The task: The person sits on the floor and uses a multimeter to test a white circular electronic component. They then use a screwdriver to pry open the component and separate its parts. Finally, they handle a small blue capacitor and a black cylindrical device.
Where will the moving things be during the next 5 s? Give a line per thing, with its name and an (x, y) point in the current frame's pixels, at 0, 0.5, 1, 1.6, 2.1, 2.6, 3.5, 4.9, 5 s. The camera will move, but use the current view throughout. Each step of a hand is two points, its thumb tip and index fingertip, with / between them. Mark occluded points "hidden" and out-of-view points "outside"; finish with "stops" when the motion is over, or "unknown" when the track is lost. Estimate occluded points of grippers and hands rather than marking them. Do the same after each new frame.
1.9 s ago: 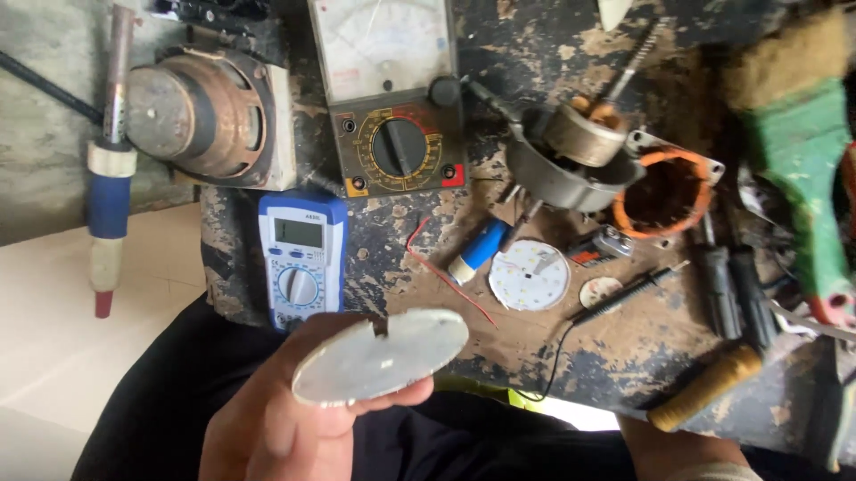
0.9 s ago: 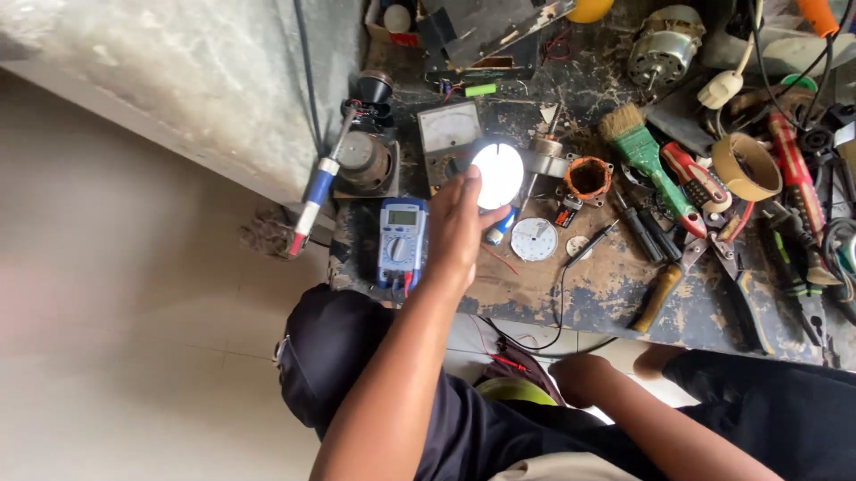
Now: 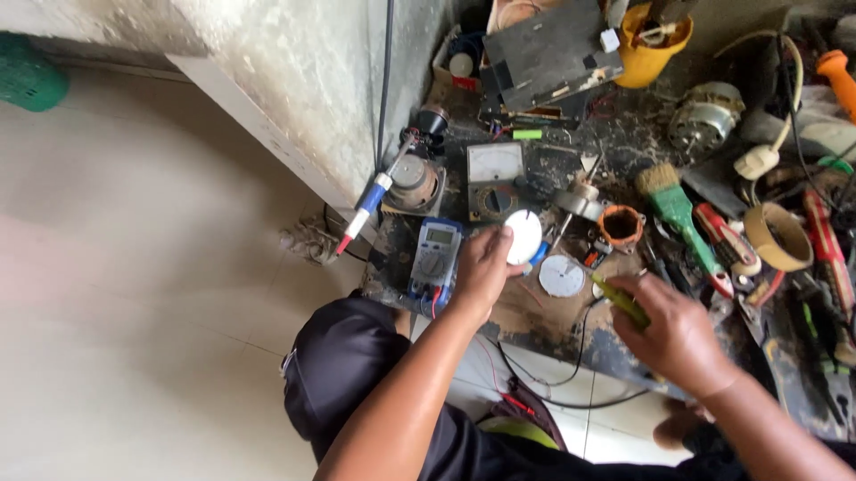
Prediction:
notched round LED board: (522, 237) (550, 237) (555, 231) (525, 255) (516, 254) (525, 251) (565, 263) (530, 249) (528, 249)
yellow-green screwdriver: (613, 294) (600, 278) (618, 264) (579, 295) (594, 299) (571, 289) (604, 294) (593, 286) (597, 283)
left hand: (507, 230)/(518, 231) (533, 227)/(546, 234) (535, 224)/(547, 232) (502, 250)/(515, 258) (489, 253)/(506, 262) (501, 252)/(512, 256) (545, 240)/(556, 234) (519, 246)/(515, 245) (519, 247)/(514, 244)
right hand: (618, 308)/(612, 283) (607, 301)/(601, 270) (619, 284)/(624, 253) (583, 317)/(575, 285) (587, 316)/(591, 292) (577, 316)/(573, 283) (594, 299)/(615, 311) (594, 302)/(608, 292) (599, 300)/(610, 289)

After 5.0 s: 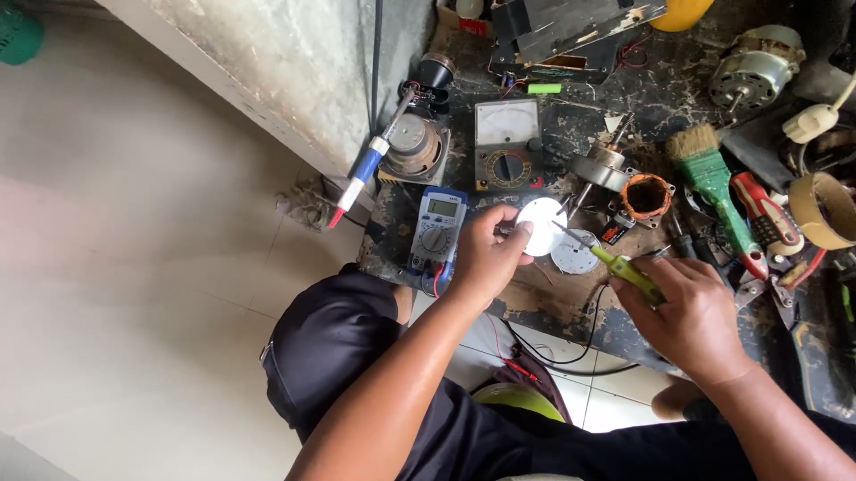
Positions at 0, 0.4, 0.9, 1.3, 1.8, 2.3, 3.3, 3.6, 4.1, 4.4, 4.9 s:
notched round LED board: (540, 226) (531, 223) (557, 225) (559, 224) (548, 229) (544, 230) (561, 227) (568, 222) (567, 232) (556, 211) (559, 220)
yellow-green screwdriver: (615, 265) (637, 258) (612, 270) (663, 265) (623, 272) (616, 276) (698, 281) (661, 249) (663, 246) (654, 252) (631, 263)
left hand: (530, 224)/(524, 218) (521, 225)/(519, 213) (539, 224)/(538, 214) (542, 226)/(542, 217) (536, 227)/(537, 217) (530, 231)/(529, 215) (542, 227)/(543, 216) (545, 231)/(547, 218) (530, 232)/(543, 232) (538, 229)/(532, 224) (545, 230)/(538, 231)
right hand: (616, 283)/(629, 271) (636, 272)/(651, 264) (617, 284)/(635, 293) (651, 280)/(666, 280) (628, 289)/(649, 291) (623, 300)/(641, 291) (668, 287)/(678, 270) (659, 272)/(682, 289) (658, 268)/(689, 285) (651, 272)/(681, 285) (632, 283)/(657, 296)

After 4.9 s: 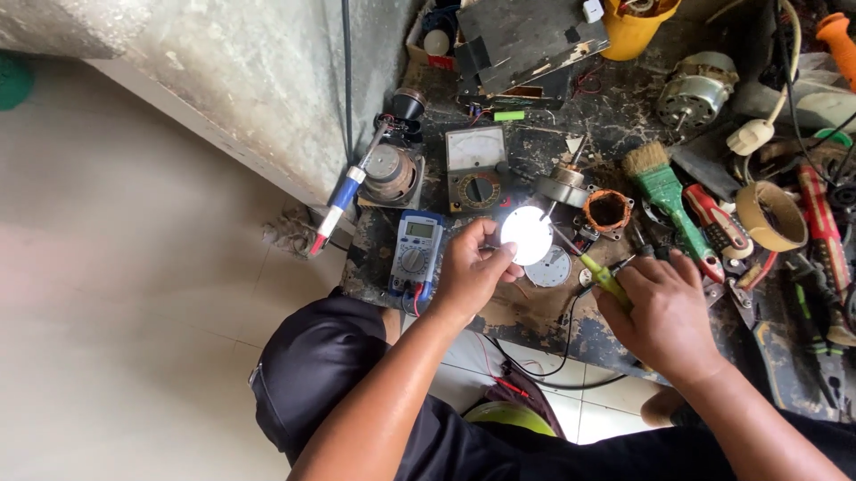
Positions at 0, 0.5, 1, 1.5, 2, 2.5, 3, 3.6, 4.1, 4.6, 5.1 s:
notched round LED board: (526, 235) (533, 237) (533, 232) (536, 237) (532, 239) (512, 244) (509, 236) stops
yellow-green screwdriver: (598, 273) (580, 272) (582, 282) (584, 284) (580, 282) (593, 272) (605, 261) (625, 252) (617, 260) (590, 287) (590, 287)
brown tape roll: (772, 216) (772, 216) (772, 216) (772, 216) (772, 216) (772, 216) (772, 216) (772, 216) (772, 216) (797, 197) (815, 186)
red and white handled tool: (718, 222) (718, 222) (718, 222) (718, 222) (718, 222) (718, 222) (718, 222) (718, 222) (718, 222) (718, 222) (700, 228)
left hand: (514, 245)/(507, 247) (517, 244)/(514, 241) (522, 241)/(519, 236) (530, 254)/(529, 240) (518, 257)/(522, 242) (497, 250)/(495, 232) (504, 251)/(492, 221) (554, 292)/(551, 260) (575, 274)/(558, 258) (581, 273)/(561, 257) (579, 276)/(556, 266)
right hand: (600, 291)/(624, 302) (580, 288)/(609, 306) (581, 304)/(613, 311) (587, 305)/(616, 310) (581, 309)/(603, 306) (597, 297)/(610, 282) (616, 292)/(629, 276) (624, 283)/(640, 258) (625, 294)/(642, 267) (758, 233)/(763, 207) (734, 242)/(726, 201)

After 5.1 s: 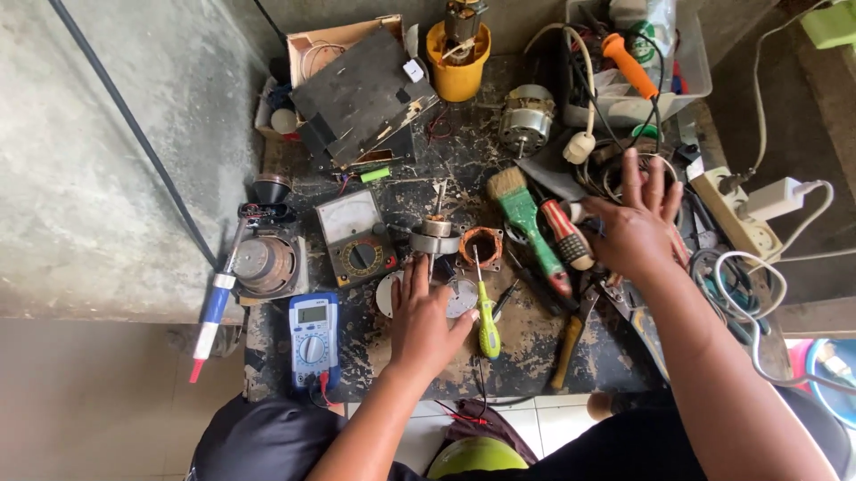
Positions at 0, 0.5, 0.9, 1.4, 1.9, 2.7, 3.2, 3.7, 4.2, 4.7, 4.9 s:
small round LED plate with center hole: (460, 297) (443, 289) (451, 278) (447, 297) (449, 303) (449, 299) (445, 290) (468, 299) (459, 305) (456, 311) (453, 311)
white bulb screw base: (578, 214) (594, 202) (564, 234) (507, 260) (503, 288) (475, 315) (489, 302) (477, 307) (470, 315) (468, 316) (464, 327)
left hand: (473, 312)/(452, 307) (446, 291)/(442, 297) (431, 273)/(436, 278) (451, 301)/(450, 294) (445, 327)/(439, 316) (418, 314)/(421, 308) (418, 314)/(419, 306) (453, 322)/(450, 310) (452, 321)/(448, 311) (445, 321)/(449, 311) (444, 324)/(447, 315)
right hand: (594, 241)/(578, 206) (594, 228)/(584, 190) (564, 256)/(547, 219) (516, 284)/(505, 253) (495, 308)/(488, 277) (477, 333)/(467, 302) (492, 318)/(500, 292) (483, 319)/(481, 296) (469, 331)/(476, 306) (466, 328)/(463, 306) (467, 338)/(466, 316)

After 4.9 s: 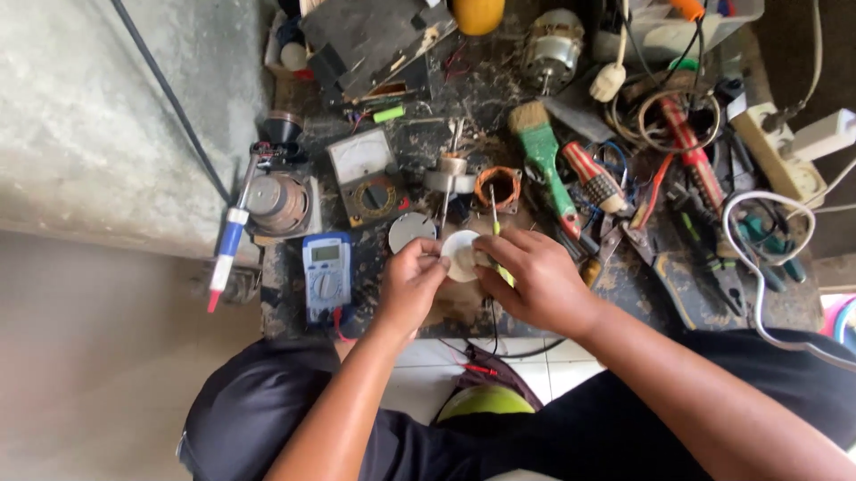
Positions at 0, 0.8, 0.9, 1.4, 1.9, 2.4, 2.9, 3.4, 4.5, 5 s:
small round LED plate with center hole: (463, 255) (445, 267) (437, 268) (422, 265) (402, 264) (406, 258) (420, 261) (430, 262) (409, 266) (428, 272)
white bulb screw base: (472, 258) (474, 278) hidden hidden hidden hidden (562, 279) (552, 266) stops
left hand: (452, 261)/(455, 253) (434, 280)/(433, 265) (420, 281)/(422, 265) (410, 275)/(401, 262) (391, 265)/(384, 262) (396, 269)/(386, 256) (411, 278)/(405, 258) (413, 279)/(413, 261) (395, 281)/(390, 266) (418, 287)/(416, 273)
right hand: (475, 269)/(474, 247) (477, 298)/(480, 282) (487, 281)/(485, 272) (544, 242)/(540, 231) (528, 238)/(536, 229) (557, 276)/(559, 271) (567, 294)/(571, 292) (559, 282)/(567, 271) (559, 274)/(562, 263) (558, 277)/(561, 264)

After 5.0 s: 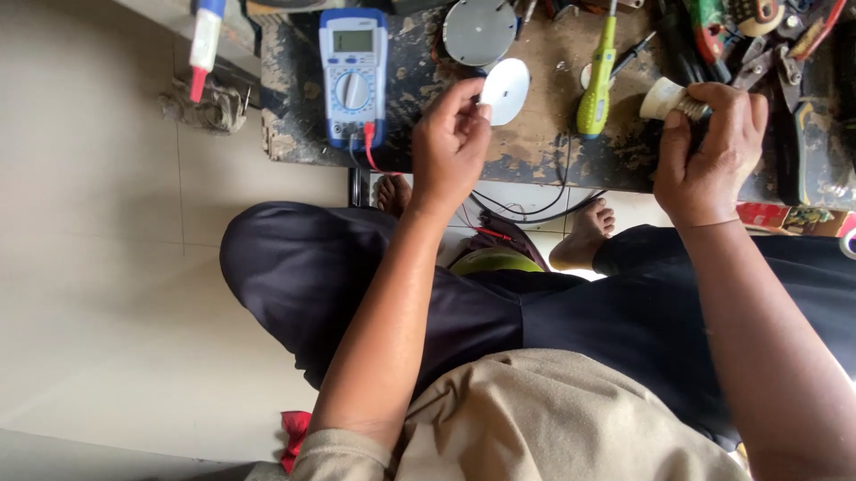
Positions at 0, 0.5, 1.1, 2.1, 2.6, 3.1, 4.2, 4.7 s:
small round LED plate with center hole: (504, 91) (494, 90) (497, 92) (518, 96) (498, 113) (512, 108) (514, 113) (515, 115)
white bulb screw base: (671, 102) (673, 103) (687, 110) (603, 98) (567, 92) (654, 73) (665, 90) (670, 90)
left hand: (485, 111)/(486, 90) (471, 98)/(473, 79) (474, 102)/(476, 83) (507, 112)/(508, 88) (481, 127)/(487, 109) (484, 120)/(491, 98) (487, 124)/(487, 104) (487, 127)/(488, 107)
right hand: (683, 117)/(692, 98) (684, 116)/(695, 100) (696, 121)/(707, 108) unknown

